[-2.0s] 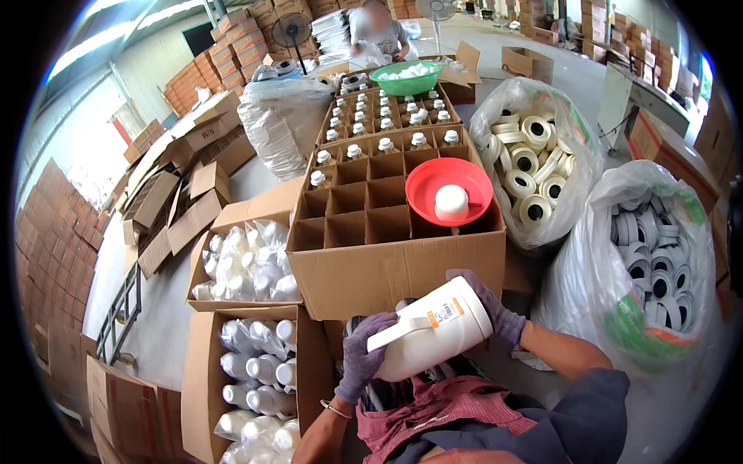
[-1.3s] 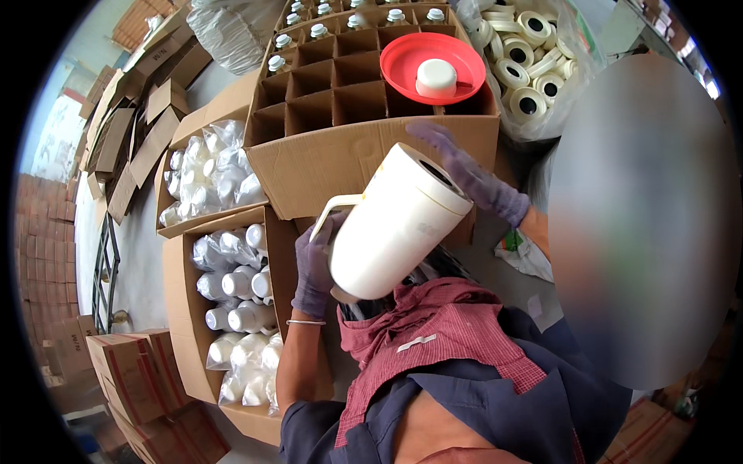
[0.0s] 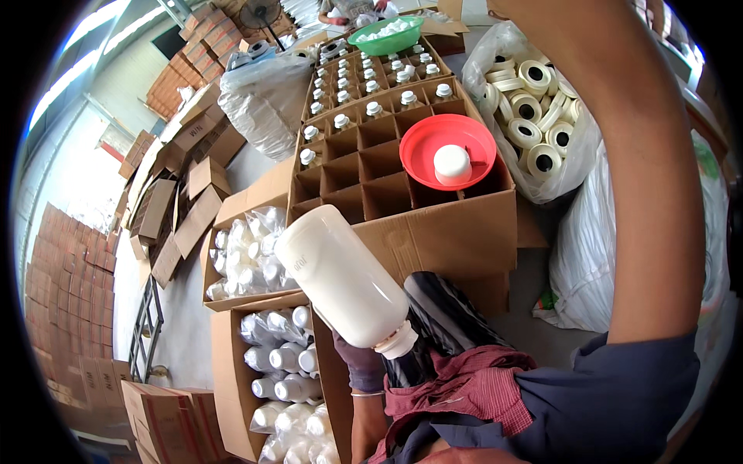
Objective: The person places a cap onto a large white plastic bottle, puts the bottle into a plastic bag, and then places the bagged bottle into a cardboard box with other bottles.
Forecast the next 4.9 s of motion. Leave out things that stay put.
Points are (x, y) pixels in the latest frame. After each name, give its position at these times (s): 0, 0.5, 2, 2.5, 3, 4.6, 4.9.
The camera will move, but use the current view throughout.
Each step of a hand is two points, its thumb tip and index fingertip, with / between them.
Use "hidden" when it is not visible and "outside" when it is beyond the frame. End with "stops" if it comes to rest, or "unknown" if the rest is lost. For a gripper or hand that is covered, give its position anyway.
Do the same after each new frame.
cream thermos bottle with handle: (342, 278) (327, 244) (311, 238) (407, 287) (423, 349) (439, 352) (437, 350)
cream cup cap: (452, 164) (446, 170) (403, 274) (341, 230) (397, 299) (407, 297) (405, 299)
clear plastic bag: hidden hidden (355, 341) (355, 341) (355, 341) (397, 300) (400, 314)
left hand: (355, 314)/(351, 301) (347, 286)/(339, 263) (331, 294)/(333, 268) (343, 273)/(343, 254) (356, 352)/(352, 346) (407, 387)/(403, 373) (415, 389)/(410, 377)
right hand: outside (463, 178)/(429, 158) (413, 277)/(403, 250) (363, 203)/(347, 221) (397, 275)/(394, 274) (479, 336)/(466, 326) (471, 324)/(458, 315)

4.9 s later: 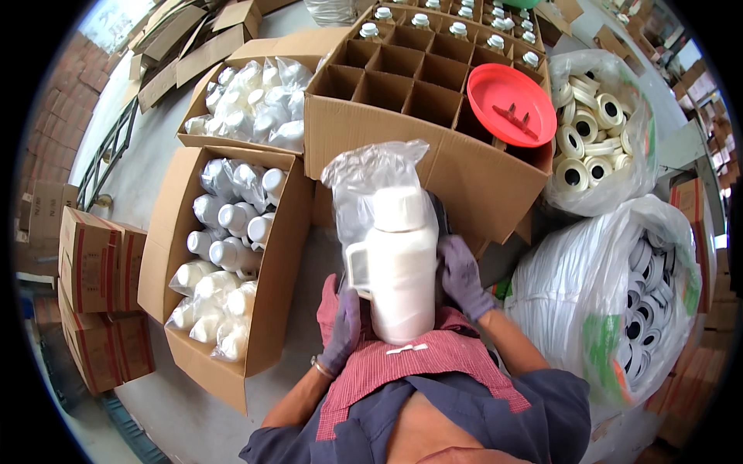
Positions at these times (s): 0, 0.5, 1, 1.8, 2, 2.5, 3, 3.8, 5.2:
cream thermos bottle with handle: (401, 276) (395, 277) (232, 272) (257, 267) (250, 265) stops
cream cup cap: (398, 209) (394, 207) (187, 299) hidden hidden hidden hidden hidden hidden
clear plastic bag: (383, 220) (400, 250) (233, 281) (256, 263) stops
pale gray thermos bottle with handle: (240, 258) (240, 258) (240, 258) (240, 258) (227, 260) (217, 246) (296, 147) (399, 254) (399, 254)
pale gray cup cap: (222, 253) (222, 253) (222, 253) (222, 253) (215, 260) (189, 235) (273, 155) (502, 102) (505, 110)
left hand: (358, 304)/(358, 289) (353, 253)/(353, 244) (252, 318)/(253, 314) (252, 271)/(256, 276) (235, 256)/(236, 255) (209, 256)/(216, 256) (303, 195)/(313, 200) (337, 256)/(345, 245) (328, 115)/(346, 105)
right hand: (446, 269)/(440, 253) (441, 324)/(441, 318) (294, 229)/(285, 222) (353, 232)/(344, 223) (348, 234)/(343, 228) outside (313, 200)/(278, 110) (490, 111)/(499, 75) (386, 10)/outside

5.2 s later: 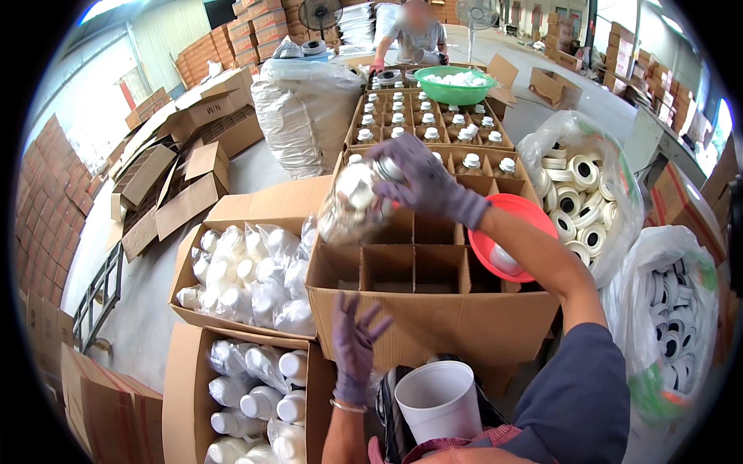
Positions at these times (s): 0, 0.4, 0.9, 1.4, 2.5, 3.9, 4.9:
pale gray thermos bottle with handle: (440, 406) (440, 406) (414, 440) (405, 426) (414, 383) (453, 427) (451, 428)
silver glass thermos liner: (354, 201) (381, 326) (368, 418) (436, 417) (438, 355) (442, 396) (450, 411)
gray thermos base with black center: hidden hidden hidden hidden hidden (651, 344) (474, 335)
left hand: (343, 320)/(354, 296) (304, 331)/(320, 307) (361, 428)/(351, 403) (382, 446)/(373, 422) (410, 388)/(398, 367) (430, 407)/(434, 382) (473, 368)/(463, 327)
right hand: (376, 188)/(375, 159) (441, 359)/(445, 314) (482, 446)/(473, 423) outside/(444, 429) (430, 414)/(423, 354) (652, 335)/(654, 333) (483, 324)/(455, 314)

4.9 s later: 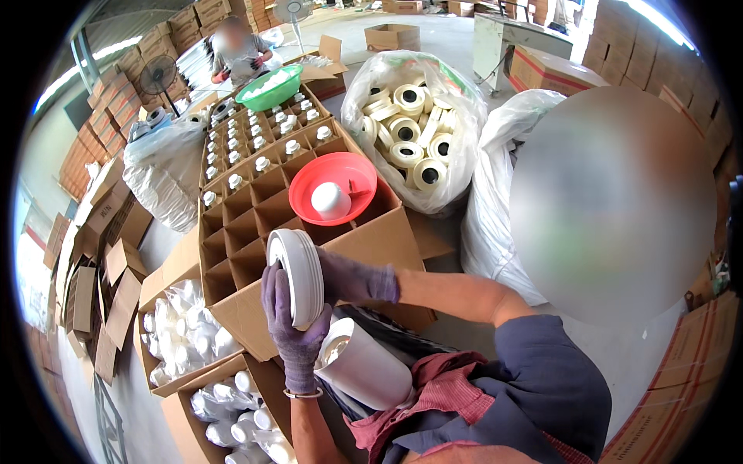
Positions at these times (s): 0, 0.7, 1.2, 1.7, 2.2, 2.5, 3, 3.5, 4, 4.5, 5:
pale gray thermos bottle with handle: (365, 365) (365, 365) (365, 365) (365, 365) (364, 374) (366, 371) (406, 365) (379, 332) (376, 334) (361, 356) (354, 352)
gray thermos base with black center: (296, 278) (276, 293) (254, 290) (307, 292) (329, 344) (332, 338) (423, 320) (417, 303) (409, 300) (367, 306) (366, 309)
left hand: (314, 304)/(277, 275) (276, 314)/(270, 294) (232, 317)/(245, 291) (329, 331)/(302, 288) (340, 367)/(323, 334) (317, 349)/(314, 332) (376, 374)/(380, 364) (341, 345)/(338, 334) (338, 345)/(341, 334) (326, 364)/(323, 350) (305, 362)/(311, 351)
right hand: (292, 266)/(282, 270) (309, 275)/(314, 286) (286, 310)/(248, 299) (327, 312)/(303, 298) (324, 317)/(320, 320) (335, 326)/(322, 326) (405, 308)/(391, 299) (396, 276)/(377, 293) (392, 274)/(375, 296) (365, 297)/(337, 281) (350, 295)/(327, 282)

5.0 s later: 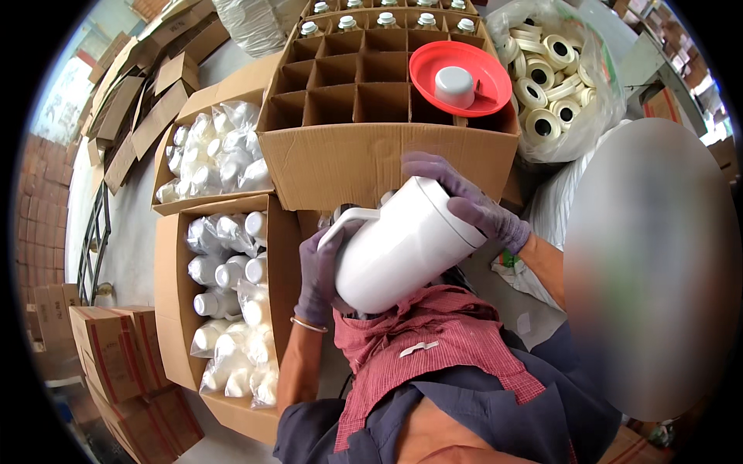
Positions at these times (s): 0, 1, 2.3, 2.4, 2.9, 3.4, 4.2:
pale gray thermos bottle with handle: (404, 247) (335, 145) (326, 103) (325, 109) (322, 199) (340, 253) (344, 252)
pale gray cup cap: (454, 86) (447, 80) (410, 177) (409, 176) hidden hidden hidden
gray thermos base with black center: (449, 211) (311, 77) (258, 58) (261, 67) (323, 153) (360, 226) (382, 222)
red two-pronged tool: (483, 94) (483, 94) (483, 94) (483, 94) (463, 88) (427, 124) (389, 217)
left hand: (346, 232)/(357, 223) (308, 196)/(320, 175) (333, 172)/(341, 150) (329, 174)/(337, 151) (278, 220)/(292, 211) (299, 239)/(313, 239) (304, 237)/(318, 239)
right hand: (446, 188)/(421, 160) (435, 92)/(425, 57) (436, 167)/(418, 157) (437, 183)/(446, 140) (464, 88)/(466, 78) (418, 133)/(416, 132) (391, 229)/(386, 211)

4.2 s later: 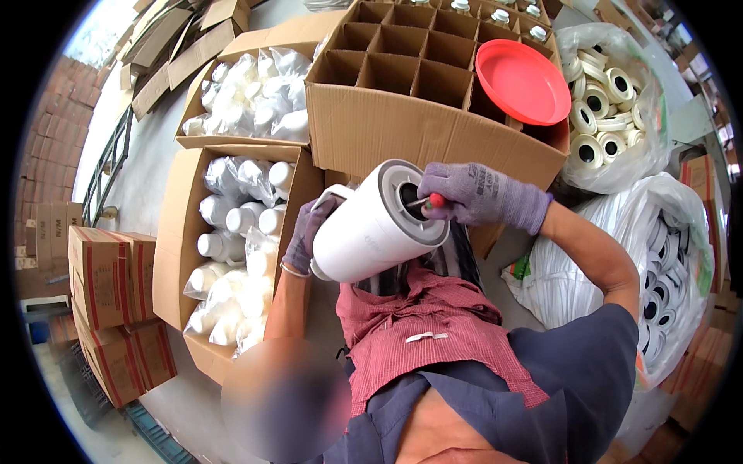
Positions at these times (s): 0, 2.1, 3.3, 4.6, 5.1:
pale gray thermos bottle with handle: (371, 224) (397, 268) (391, 245) (413, 262) (345, 292)
pale gray cup cap: hidden (406, 187) (397, 183) (406, 196) (279, 266)
red two-pronged tool: (433, 201) (538, 96) (527, 95) stops
clear plastic bag: hidden (331, 206) (310, 107) (410, 242) (348, 284)
left hand: (332, 198)/(346, 204) (402, 235)/(410, 213) (256, 116)/(297, 100) (379, 312)/(383, 311) (312, 317)/(322, 308)
right hand: (430, 213)/(430, 194) (538, 84)/(543, 80) (386, 63)/(379, 73) (460, 315)/(460, 305) (451, 286)/(442, 287)

